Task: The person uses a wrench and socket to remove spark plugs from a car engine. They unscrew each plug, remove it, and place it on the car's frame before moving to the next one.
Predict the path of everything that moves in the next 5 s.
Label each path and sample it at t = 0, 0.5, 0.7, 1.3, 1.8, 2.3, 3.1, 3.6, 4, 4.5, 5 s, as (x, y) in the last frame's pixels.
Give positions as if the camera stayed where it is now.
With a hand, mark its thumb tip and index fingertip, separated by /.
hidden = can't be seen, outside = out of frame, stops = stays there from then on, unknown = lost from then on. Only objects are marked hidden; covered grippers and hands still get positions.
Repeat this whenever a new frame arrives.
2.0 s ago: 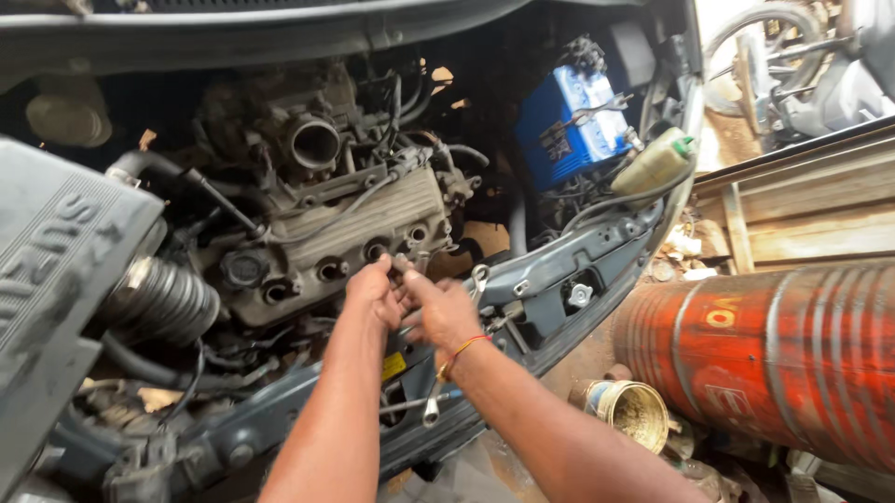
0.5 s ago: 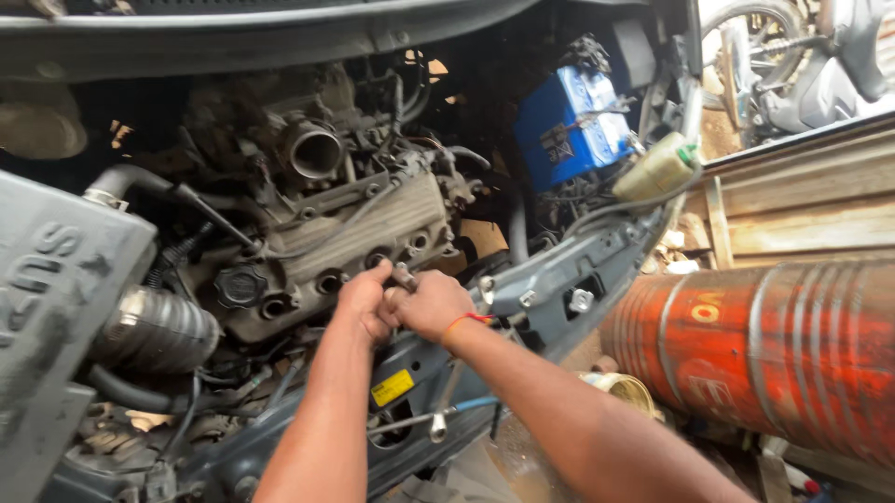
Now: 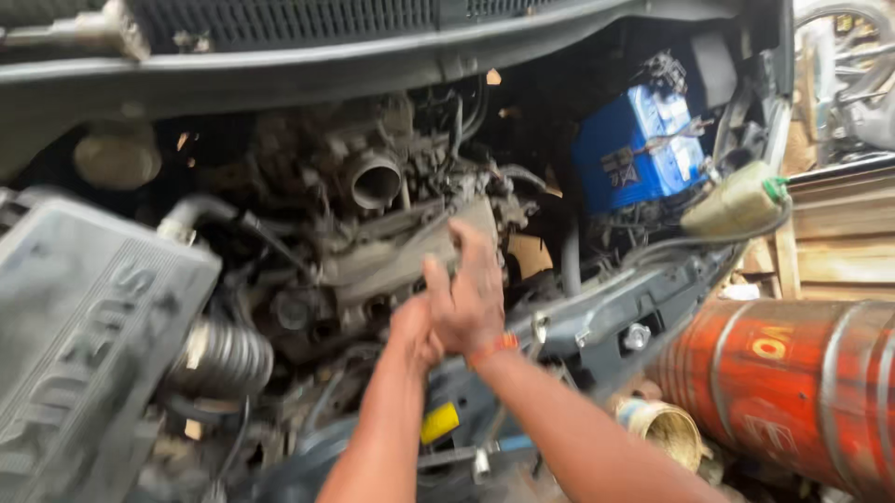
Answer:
L-shaped spark plug socket wrench: (432, 303) (434, 306) (432, 312) (432, 314) (426, 312) (421, 311) (423, 308) (417, 332) (428, 314) (433, 322) (521, 433)
left hand: (430, 274)/(446, 281) (422, 273)/(428, 302) (417, 276)/(421, 292) (410, 279)/(422, 297) (413, 267)/(420, 285) (415, 274)/(414, 305) (407, 275)/(412, 298) (398, 279)/(423, 285) (416, 277)/(419, 298) (418, 303)/(436, 316) (423, 347)/(455, 348)
right hand: (418, 250)/(446, 210) (427, 322)/(425, 335) (450, 332)/(467, 308) (434, 347)/(464, 304) (437, 331)/(416, 290) (428, 326)/(427, 327) (435, 329)/(437, 320) (437, 306)/(432, 317) (467, 338)/(447, 323) (461, 324)/(440, 346) (570, 493)/(549, 466)

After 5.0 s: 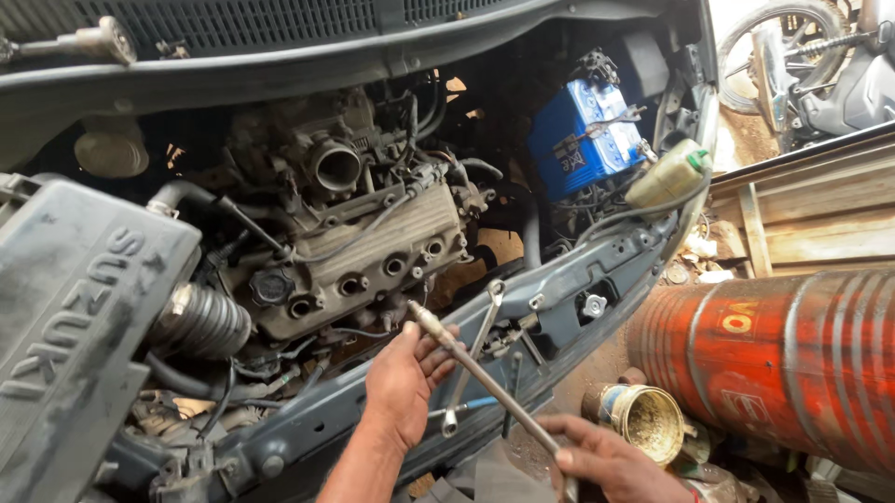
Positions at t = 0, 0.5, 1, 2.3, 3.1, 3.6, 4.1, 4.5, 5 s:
L-shaped spark plug socket wrench: (503, 400) (491, 417) outside outside (482, 499) (436, 495) (422, 476) outside (540, 428)
used spark plug: (418, 312) (427, 339) (504, 425) outside outside outside outside outside (554, 464)
left hand: (408, 322)/(440, 324) (443, 372)/(452, 338) (528, 472)/(529, 424) outside/(365, 499) outside outside outside outside (537, 462)/(537, 440)
right hand: (551, 454)/(534, 433) (496, 432)/(483, 437) (584, 495)/outside outside outside outside outside/(441, 499) outside (572, 488)/(559, 473)

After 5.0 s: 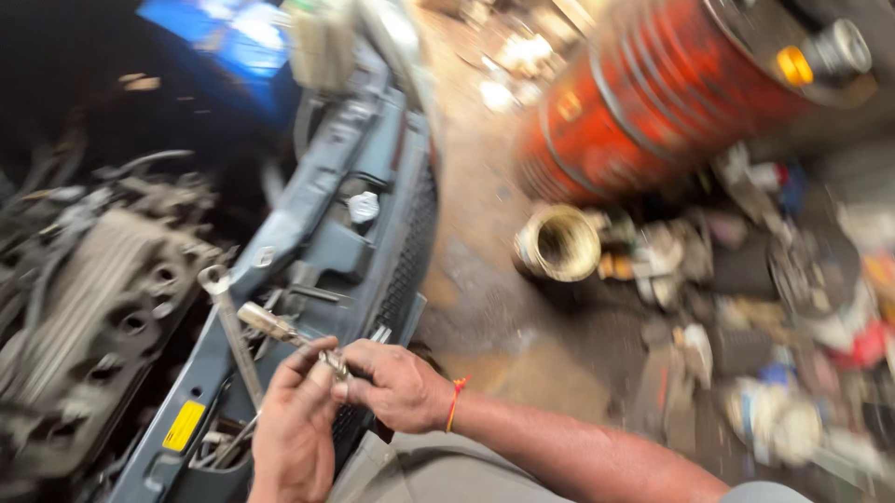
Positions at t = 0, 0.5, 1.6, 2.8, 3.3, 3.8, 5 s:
L-shaped spark plug socket wrench: (296, 340) (330, 352) (260, 437) (217, 377) (217, 379) (217, 381) (183, 448)
used spark plug: (336, 365) (503, 317) hidden hidden hidden hidden hidden
left hand: (322, 372)/(324, 346) (310, 322)/(300, 312) (232, 408)/(270, 394) (214, 394)/(255, 369) unknown
right hand: (342, 386)/(335, 375) (493, 314)/(490, 332) (455, 418)/(449, 400) (211, 23)/(226, 10) outside outside (98, 359)/(81, 360)

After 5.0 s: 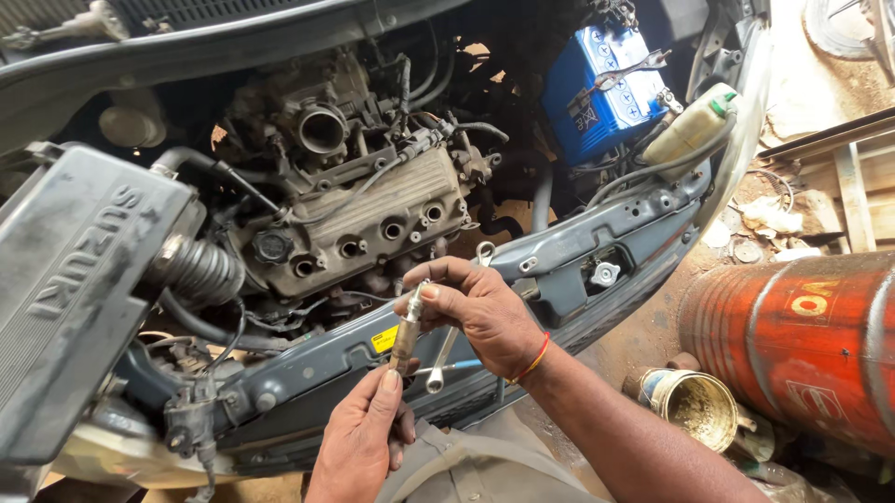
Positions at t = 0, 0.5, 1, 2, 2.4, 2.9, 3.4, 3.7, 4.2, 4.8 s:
L-shaped spark plug socket wrench: (396, 372) (395, 384) (391, 390) (387, 409) (392, 389) (395, 387) (388, 448) outside (359, 358) (476, 309)
shiny spark plug: (417, 300) (414, 315) (407, 323) (406, 309) (410, 308) (420, 310) (464, 402) outside (373, 270) (418, 246)
left hand: (391, 377)/(417, 371) (392, 385)/(421, 380) (389, 386)/(417, 378) (387, 374)/(404, 405) (396, 370)/(421, 388) (404, 376)/(424, 393) (406, 450)/(407, 444) outside (352, 361)/(382, 390) (429, 253)/(444, 257)
right hand: (428, 286)/(409, 278) (423, 305)/(405, 300) (412, 305)/(405, 306) (412, 294)/(397, 295) (413, 295)/(402, 295) (424, 309)/(415, 309) (465, 414)/(487, 402) outside (451, 370)/(428, 354) (494, 352)/(496, 316)

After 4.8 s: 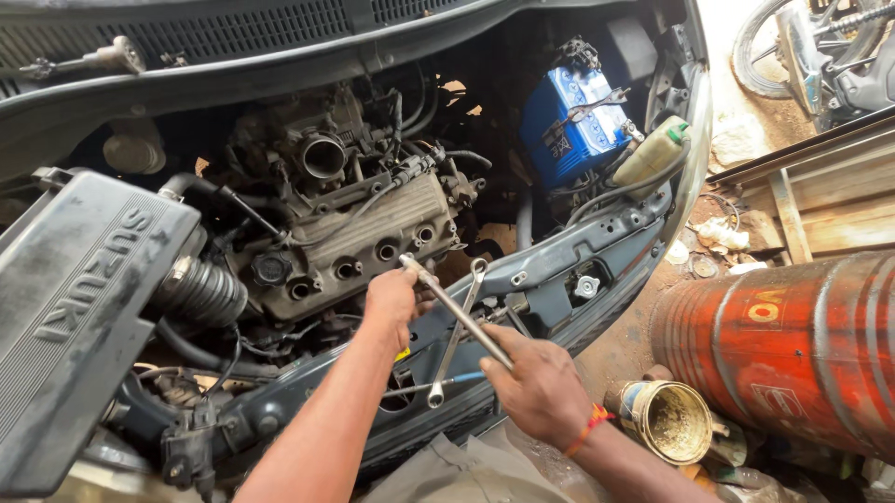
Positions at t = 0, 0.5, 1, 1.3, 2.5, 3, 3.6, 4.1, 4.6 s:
L-shaped spark plug socket wrench: (464, 320) (433, 293) (412, 278) (400, 267) (398, 270) (381, 247) (392, 257) stops
shiny spark plug: (406, 260) (382, 247) hidden hidden hidden hidden hidden hidden hidden
left hand: (413, 268)/(428, 271) (392, 263)/(405, 260) (390, 259)/(401, 257) (389, 259)/(403, 258) (381, 271)/(386, 263) (342, 321)/(334, 302) (349, 318)/(338, 303) (344, 320)/(332, 306) (344, 322)/(332, 310)
right hand: (488, 360)/(488, 325) (440, 319)/(441, 296) (421, 304)/(420, 288) (411, 287)/(408, 277) (385, 259)/(403, 249) (381, 272)/(389, 260) (413, 263)/(413, 254) (386, 265)/(399, 256) (385, 257)/(394, 249)

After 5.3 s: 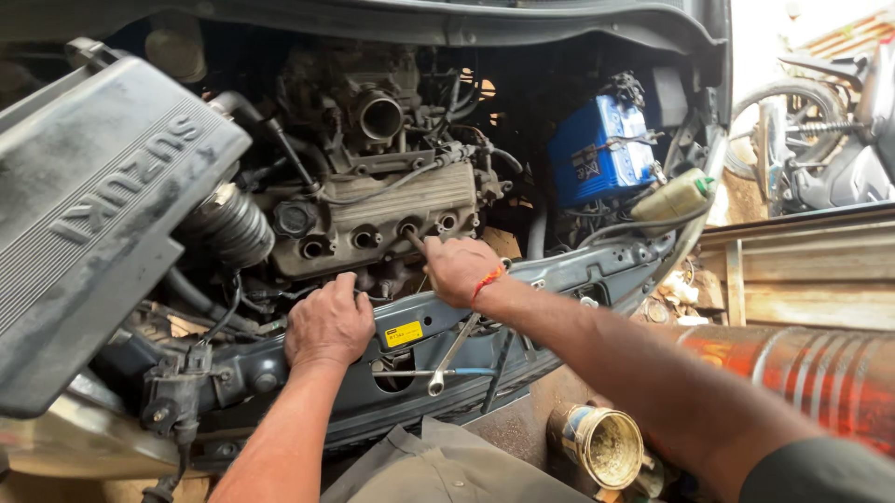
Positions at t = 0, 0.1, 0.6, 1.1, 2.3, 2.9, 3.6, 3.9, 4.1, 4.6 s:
right hand: (435, 260)/(442, 255) (420, 255)/(429, 252) (415, 264)/(423, 258) (433, 272)/(441, 257) (432, 259)/(443, 248) (404, 251)/(423, 240) (436, 258)/(439, 251) (412, 243)/(421, 248) (400, 248)/(419, 233) (432, 255)/(442, 247)

